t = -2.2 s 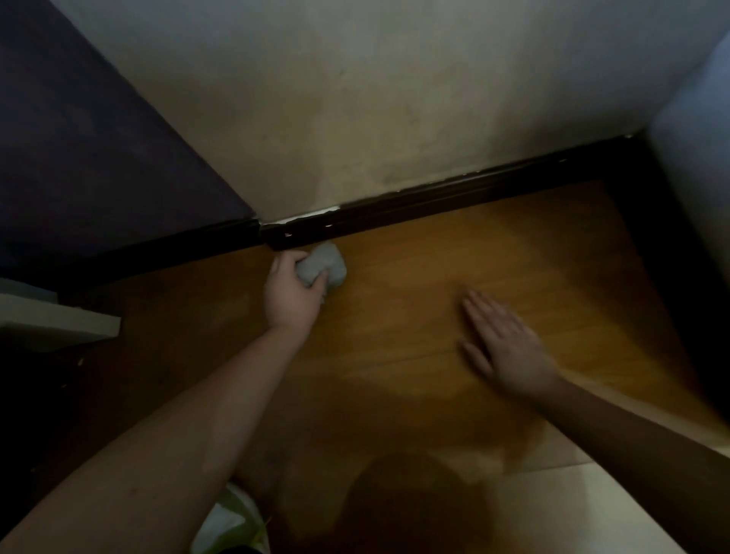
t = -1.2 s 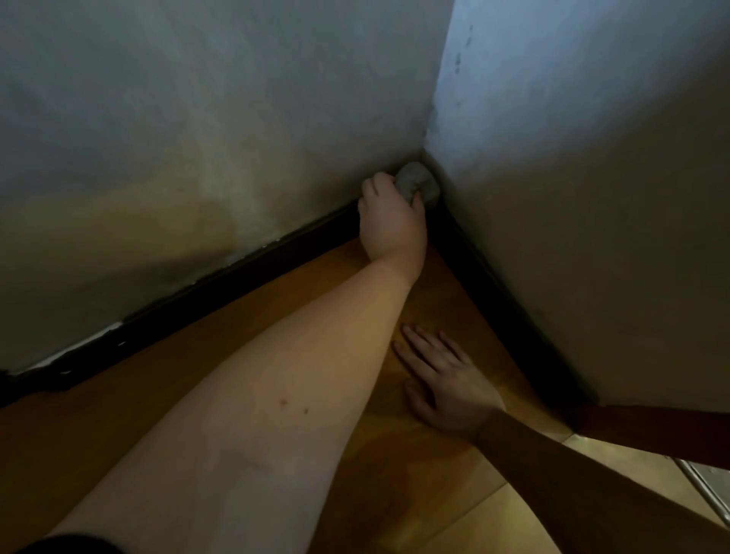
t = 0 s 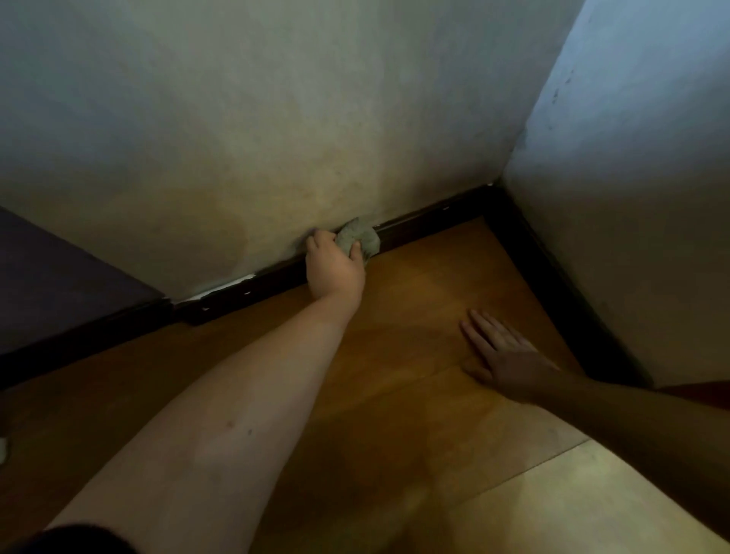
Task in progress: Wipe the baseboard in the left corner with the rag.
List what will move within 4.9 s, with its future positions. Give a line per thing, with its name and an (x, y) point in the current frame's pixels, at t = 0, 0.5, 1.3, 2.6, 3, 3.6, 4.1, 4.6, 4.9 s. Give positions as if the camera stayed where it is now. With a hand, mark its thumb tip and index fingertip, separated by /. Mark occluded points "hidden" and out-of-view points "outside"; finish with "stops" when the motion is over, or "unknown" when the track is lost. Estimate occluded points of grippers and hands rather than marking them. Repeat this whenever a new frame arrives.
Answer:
gray textured rag: (358, 240) (285, 274) (229, 327) (479, 219) (486, 225) (492, 239) (521, 282) (588, 389) (573, 380)
left hand: (354, 239)/(334, 242) (282, 275)/(266, 281) (230, 333)/(210, 328) (478, 226)/(462, 212) (479, 237)/(473, 212) (501, 258)/(486, 230) (524, 306)/(516, 277) (578, 411)/(587, 379) (559, 396)/(572, 361)
right hand: (461, 362)/(465, 315) (388, 410)/(397, 361) (344, 414)/(342, 368) (448, 414)/(473, 381) (447, 415)/(473, 380) (447, 414)/(473, 381) (462, 414)/(483, 377) (516, 493)/(547, 468) (519, 499)/(550, 473)

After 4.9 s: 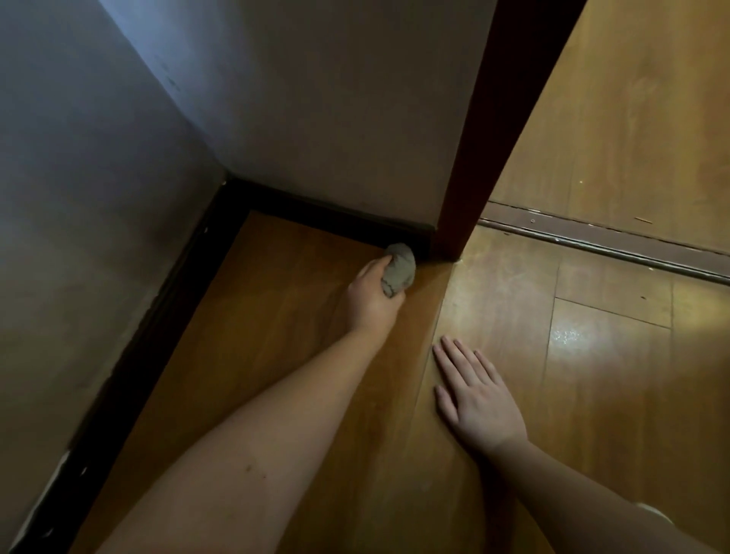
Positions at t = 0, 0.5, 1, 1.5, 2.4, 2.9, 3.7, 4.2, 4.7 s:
gray textured rag: (398, 270) (244, 216) (237, 196) (275, 203) (411, 244) (283, 198) (280, 201) (419, 246) (416, 251)
left hand: (400, 289)/(388, 257) (258, 223)/(226, 208) (250, 208)/(223, 188) (290, 213)/(264, 195) (422, 261)/(409, 238) (294, 208)/(269, 192) (295, 206)/(272, 189) (432, 255)/(417, 240) (421, 263)/(417, 236)

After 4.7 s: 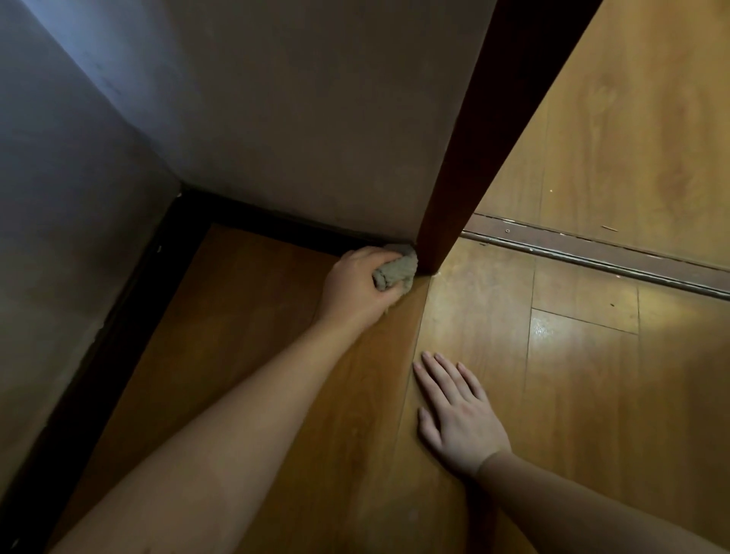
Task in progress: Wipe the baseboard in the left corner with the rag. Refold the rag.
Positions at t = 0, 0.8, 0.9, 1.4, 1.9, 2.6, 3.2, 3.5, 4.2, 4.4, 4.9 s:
gray textured rag: (396, 268) (272, 339) (262, 370) hidden hidden hidden hidden hidden hidden hidden hidden
left hand: (402, 281)/(396, 252) (288, 351)/(270, 306) (281, 386)/(258, 335) unknown
right hand: (418, 409)/(419, 361) (419, 418)/(422, 361) (411, 443)/(414, 374) unknown

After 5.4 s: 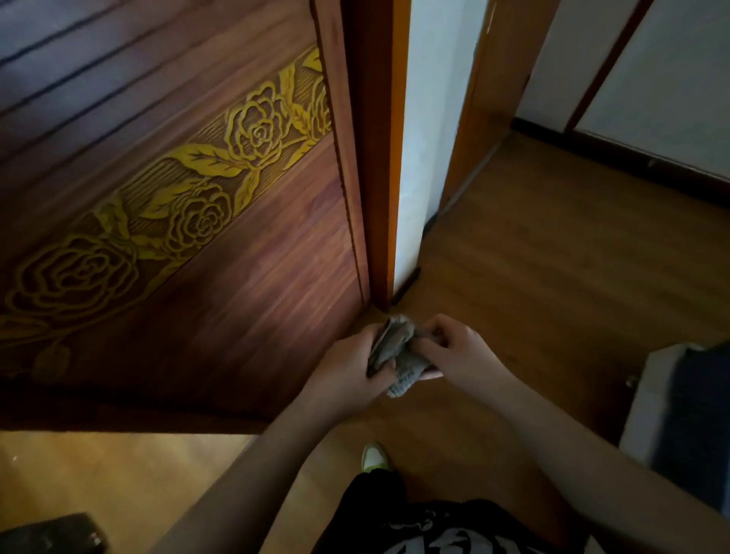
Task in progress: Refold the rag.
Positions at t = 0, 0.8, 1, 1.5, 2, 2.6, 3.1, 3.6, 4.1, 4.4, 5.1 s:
gray textured rag: (401, 355) (516, 278) (525, 268) (539, 263) (547, 254) (548, 264) (564, 261) (600, 275) (636, 262) (643, 261) (527, 252)
left hand: (393, 359)/(391, 340) (503, 275)/(502, 251) (517, 264)/(505, 242) (516, 263)/(549, 253) (553, 255)/(532, 246) (558, 253)/(566, 213) (598, 257)/(563, 231) (632, 275)/(583, 257) (657, 229)/(627, 234) (667, 256)/(628, 233) (501, 255)/(496, 237)
right hand: (409, 340)/(415, 340) (532, 269)/(514, 255) (542, 254)/(521, 243) (555, 239)/(519, 255) (549, 255)/(539, 246) (554, 257)/(524, 262) (565, 256)/(547, 248) (662, 227)/(592, 244) (632, 272)/(605, 254) (640, 269)/(602, 260) (520, 259)/(516, 246)

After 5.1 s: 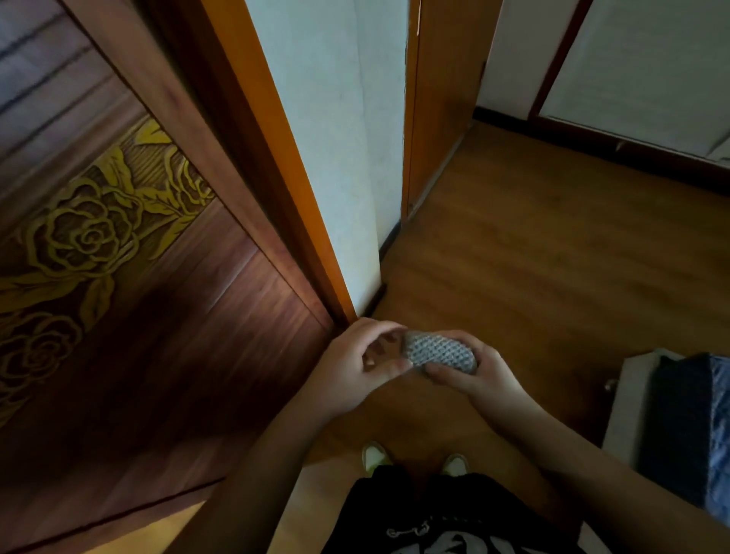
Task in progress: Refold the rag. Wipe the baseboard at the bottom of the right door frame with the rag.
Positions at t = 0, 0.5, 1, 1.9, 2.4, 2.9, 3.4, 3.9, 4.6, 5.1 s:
gray textured rag: (438, 352) (457, 288) (422, 285) (374, 326) (372, 324) (390, 294) (382, 311) (367, 325) (391, 288) (380, 303)
left hand: (408, 359)/(406, 328) (380, 299)/(381, 283) (391, 326)/(388, 315) (387, 372)/(375, 344) stops
right hand: (428, 367)/(428, 340) (447, 294)/(458, 279) (415, 288)/(425, 277) (371, 331)/(372, 322) (372, 328)/(371, 318) (390, 298)/(393, 291) (380, 315)/(384, 307) (368, 328)/(366, 319) (391, 292)/(393, 283) (378, 307)/(381, 298)

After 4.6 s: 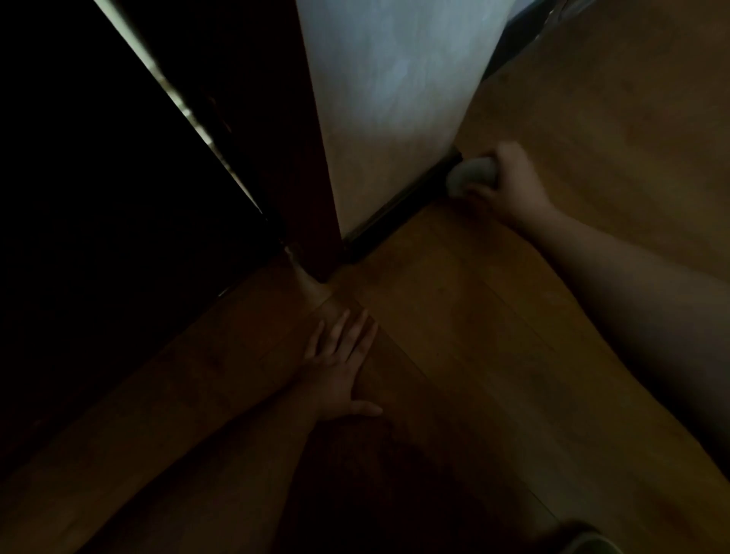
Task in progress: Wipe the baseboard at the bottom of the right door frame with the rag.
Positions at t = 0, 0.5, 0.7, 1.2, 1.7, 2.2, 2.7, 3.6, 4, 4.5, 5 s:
gray textured rag: (472, 176) (427, 207) (367, 246) (411, 201) (458, 166) (511, 192) (531, 250) (503, 199) (485, 165) (444, 144) (451, 123)
left hand: (385, 407)/(372, 317) (386, 408)/(373, 317) (385, 407)/(372, 317) (384, 407)/(372, 317) (384, 406)/(372, 317) (385, 362)/(377, 309) (432, 328)/(428, 269) (472, 251)/(465, 211) (461, 262)/(460, 219) stops
right hand: (467, 186)/(482, 161) (420, 216)/(437, 194) (362, 258)/(376, 228) (406, 213)/(415, 185) (450, 178)/(463, 151) (498, 196)/(523, 181) (518, 258)/(544, 233) (492, 206)/(510, 186) (480, 174)/(491, 154) (442, 150)/(448, 128) (449, 135)/(455, 109)

